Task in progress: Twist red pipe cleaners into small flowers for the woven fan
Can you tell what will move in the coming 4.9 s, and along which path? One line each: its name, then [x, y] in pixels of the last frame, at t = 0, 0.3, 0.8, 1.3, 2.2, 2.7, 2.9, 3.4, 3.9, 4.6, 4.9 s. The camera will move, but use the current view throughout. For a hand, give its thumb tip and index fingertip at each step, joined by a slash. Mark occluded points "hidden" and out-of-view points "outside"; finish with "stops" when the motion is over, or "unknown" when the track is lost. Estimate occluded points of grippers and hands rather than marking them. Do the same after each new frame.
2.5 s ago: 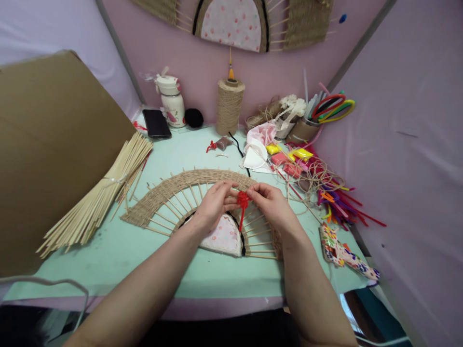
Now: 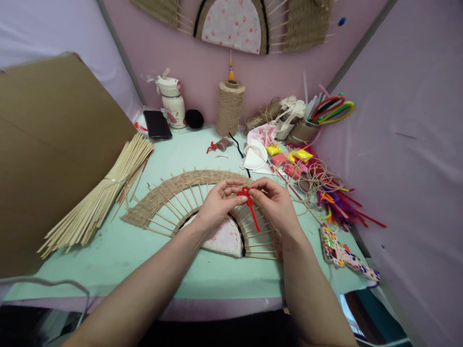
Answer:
red pipe cleaner flower: [246, 197] [244, 198] [244, 197] [238, 189] [238, 192] [238, 191] [237, 191] [243, 199] [242, 199] [240, 194] [236, 189]
left hand: [249, 198]/[242, 185] [248, 200]/[239, 190] [246, 200]/[248, 187] [241, 191]/[241, 185] [241, 192]/[242, 190] [241, 192]/[242, 190] [243, 193]/[244, 190] [242, 198]/[248, 199] [245, 197]/[245, 196] [244, 192]/[241, 194] [238, 187]/[236, 187]
right hand: [250, 190]/[251, 190] [248, 189]/[249, 193] [246, 190]/[249, 190] [242, 201]/[247, 206] [246, 197]/[248, 201] [244, 199]/[246, 203] [242, 199]/[245, 205] [245, 189]/[249, 202] [246, 193]/[246, 197] [252, 184]/[247, 191] [239, 203]/[242, 208]

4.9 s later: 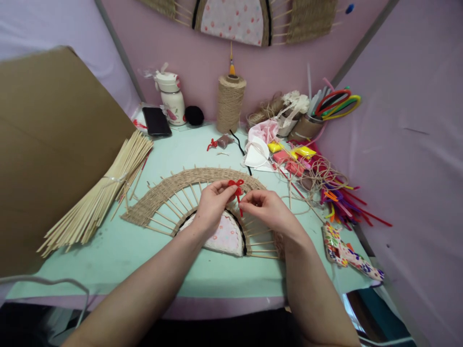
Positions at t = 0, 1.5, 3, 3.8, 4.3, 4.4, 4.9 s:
right hand: [241, 202]/[243, 207] [256, 190]/[254, 193] [247, 188]/[243, 188] [250, 189]/[245, 191] [249, 188]/[247, 188] [249, 188]/[246, 187] [251, 188]/[244, 185]

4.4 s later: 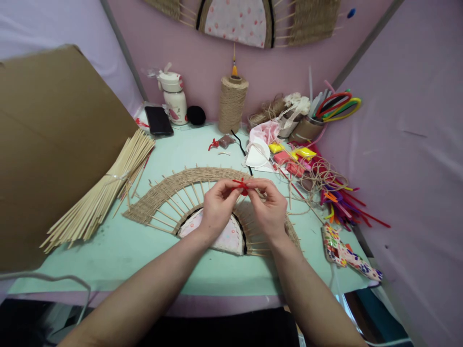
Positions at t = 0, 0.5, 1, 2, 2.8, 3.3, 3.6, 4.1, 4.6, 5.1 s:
red pipe cleaner flower: [243, 187] [244, 188] [246, 188] [248, 191] [244, 191] [243, 189] [242, 191] [242, 191] [247, 197] [240, 190]
left hand: [243, 188]/[241, 187] [244, 190]/[242, 189] [247, 189]/[245, 186] [249, 193]/[248, 191] [247, 191]/[241, 191] [245, 189]/[240, 189] [245, 190]/[241, 190] [246, 190]/[241, 189] [246, 198]/[248, 197] [243, 189]/[238, 189]
right hand: [250, 188]/[247, 186] [252, 187]/[245, 185] [252, 187]/[248, 186] [252, 194]/[250, 196] [249, 189]/[249, 195] [252, 186]/[250, 186] [251, 190]/[242, 188] [248, 192]/[244, 193] [250, 196]/[252, 201] [248, 189]/[247, 192]

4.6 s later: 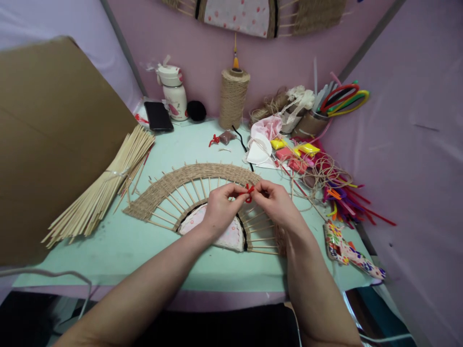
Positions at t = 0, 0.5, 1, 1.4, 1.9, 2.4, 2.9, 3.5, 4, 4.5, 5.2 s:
red pipe cleaner flower: [248, 194] [241, 186] [244, 189] [244, 188] [244, 191] [243, 190] [239, 190] [245, 187] [252, 196] [253, 202] [250, 196]
left hand: [247, 194]/[249, 194] [244, 185]/[239, 186] [243, 193]/[243, 193] [247, 189]/[240, 189] [247, 191]/[241, 190] [246, 192]/[242, 189] [242, 193]/[242, 192] [248, 188]/[244, 186] [256, 198]/[251, 195] [254, 200]/[252, 197] [252, 196]/[252, 191]
right hand: [251, 193]/[253, 198] [249, 185]/[248, 189] [249, 189]/[249, 195] [249, 184]/[249, 189] [247, 187]/[249, 190] [249, 183]/[249, 183] [246, 187]/[244, 190] [257, 178]/[252, 178] [254, 186]/[251, 187] [249, 189]/[252, 190] [251, 180]/[251, 184]

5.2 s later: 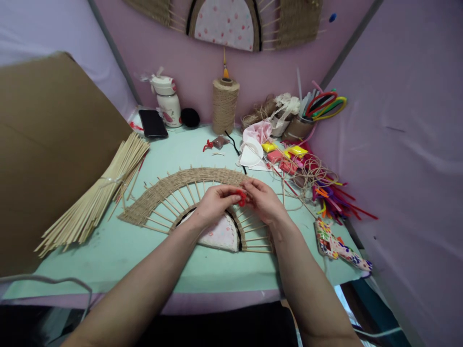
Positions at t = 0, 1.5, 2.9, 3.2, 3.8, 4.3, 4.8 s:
red pipe cleaner flower: [242, 198] [231, 187] [229, 187] [230, 188] [231, 190] [227, 184] [226, 182]
left hand: [243, 197]/[244, 193] [233, 183]/[233, 184] [232, 185]/[231, 185] [233, 185]/[233, 185] [234, 186]/[233, 187] [228, 180]/[227, 180] [227, 180]/[226, 181]
right hand: [242, 182]/[243, 186] [238, 186]/[238, 188] [236, 188]/[235, 183] [237, 188]/[232, 185] [236, 189]/[231, 188] [232, 189]/[230, 186] [231, 191]/[225, 187]

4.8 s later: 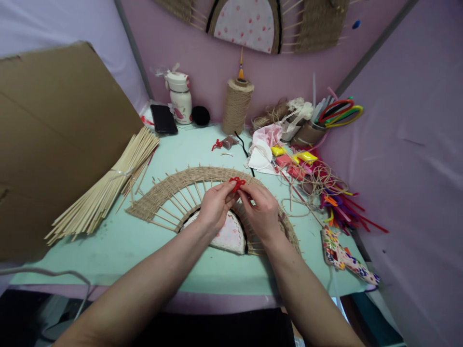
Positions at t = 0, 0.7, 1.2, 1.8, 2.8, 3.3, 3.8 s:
red pipe cleaner flower: [237, 183] [237, 182] [241, 188] [242, 189] stops
left hand: [238, 181]/[236, 182] [240, 184]/[238, 183] [239, 187]/[241, 183] [244, 188]/[243, 186] [247, 191]/[245, 192] [246, 197]/[246, 196] [245, 191]/[246, 192]
right hand: [242, 192]/[235, 188] [242, 191]/[239, 188] [249, 187]/[247, 187] [249, 188]/[246, 190] [248, 188]/[247, 190] [249, 188]/[247, 193] [249, 186]/[247, 187]

